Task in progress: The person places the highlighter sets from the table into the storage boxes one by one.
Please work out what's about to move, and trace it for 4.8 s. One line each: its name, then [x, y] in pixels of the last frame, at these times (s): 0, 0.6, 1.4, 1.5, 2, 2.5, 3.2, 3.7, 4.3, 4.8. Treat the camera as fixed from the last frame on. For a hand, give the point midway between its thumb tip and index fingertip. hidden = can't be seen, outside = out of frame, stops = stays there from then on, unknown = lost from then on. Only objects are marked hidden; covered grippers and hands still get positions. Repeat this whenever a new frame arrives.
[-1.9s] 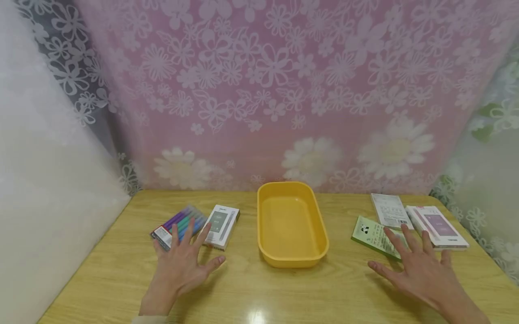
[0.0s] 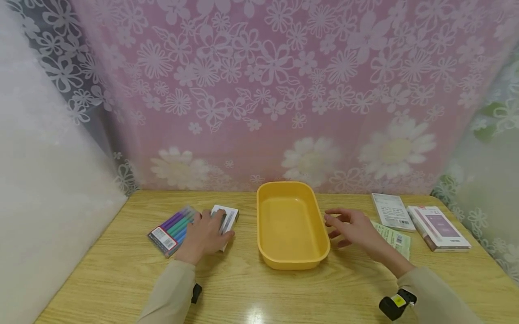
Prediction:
white highlighter box with gray-green panel: [221, 225] [225, 230] [224, 222] [225, 220] [230, 215] [247, 215] [267, 219] [277, 223] [287, 229] [293, 232]
left hand: [235, 222] [240, 226] [237, 219] [238, 218] [245, 217] [260, 221] [279, 226] [288, 231] [298, 236] [305, 239]

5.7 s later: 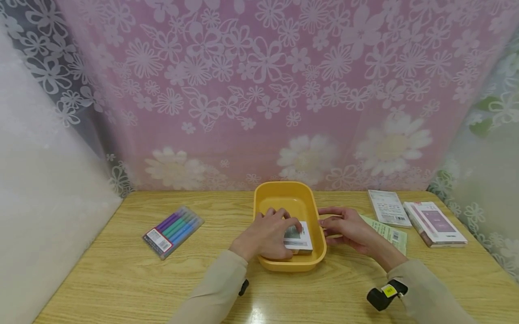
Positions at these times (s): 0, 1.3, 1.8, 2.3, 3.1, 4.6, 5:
left hand: [303, 242] [302, 239] [299, 229] [287, 225] [256, 223] [204, 224] [201, 222]

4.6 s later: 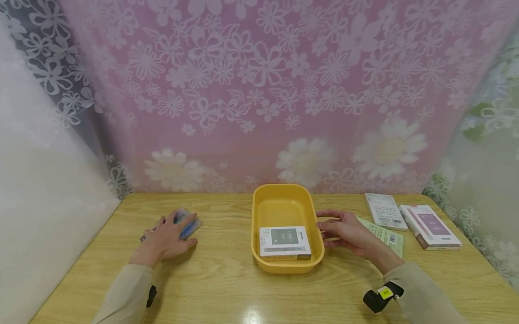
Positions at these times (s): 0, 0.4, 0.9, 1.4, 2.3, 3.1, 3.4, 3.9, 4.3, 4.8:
clear pack of purple, teal and blue highlighters: [171, 231] [172, 233] [173, 236] [175, 237] [177, 223] [197, 213] [204, 208] [222, 200] [236, 196] [252, 189]
left hand: [203, 225] [200, 224] [202, 226] [202, 229] [206, 221] [225, 213] [232, 209] [249, 203] [261, 199] [275, 194]

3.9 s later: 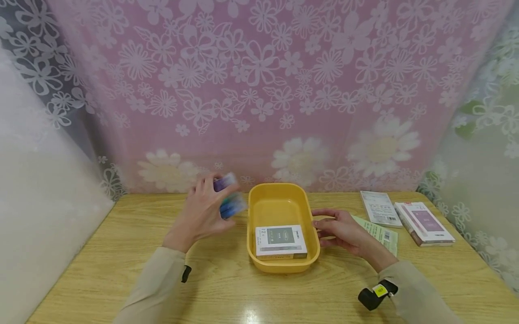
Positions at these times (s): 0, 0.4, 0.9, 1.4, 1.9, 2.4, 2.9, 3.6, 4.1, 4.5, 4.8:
clear pack of purple, teal and blue highlighters: [217, 201] [231, 196] [246, 189] [263, 188] [267, 195] [270, 203] [275, 205] [279, 217] stops
left hand: [244, 203] [257, 199] [270, 193] [285, 191] [291, 198] [294, 205] [297, 206] [290, 220] [273, 206] [256, 209] [256, 216]

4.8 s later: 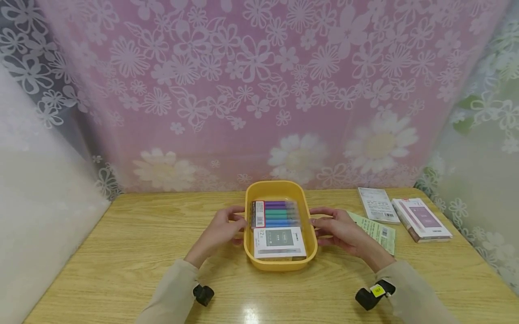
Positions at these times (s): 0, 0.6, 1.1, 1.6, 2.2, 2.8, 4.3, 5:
light green panda highlighter box: [373, 231] [373, 231] [373, 231] [367, 232] [365, 235] [364, 235] [351, 226] [333, 225]
right hand: [314, 215] [318, 217] [348, 222] [362, 230] [363, 237] [364, 237] [351, 229] [335, 230]

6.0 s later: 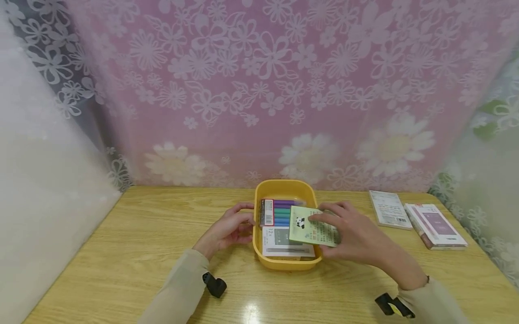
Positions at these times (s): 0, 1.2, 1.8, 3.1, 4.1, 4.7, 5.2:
light green panda highlighter box: [319, 227] [293, 235] stops
right hand: [319, 233] [295, 241] [294, 244] [319, 223] [367, 216] [395, 214] [414, 219]

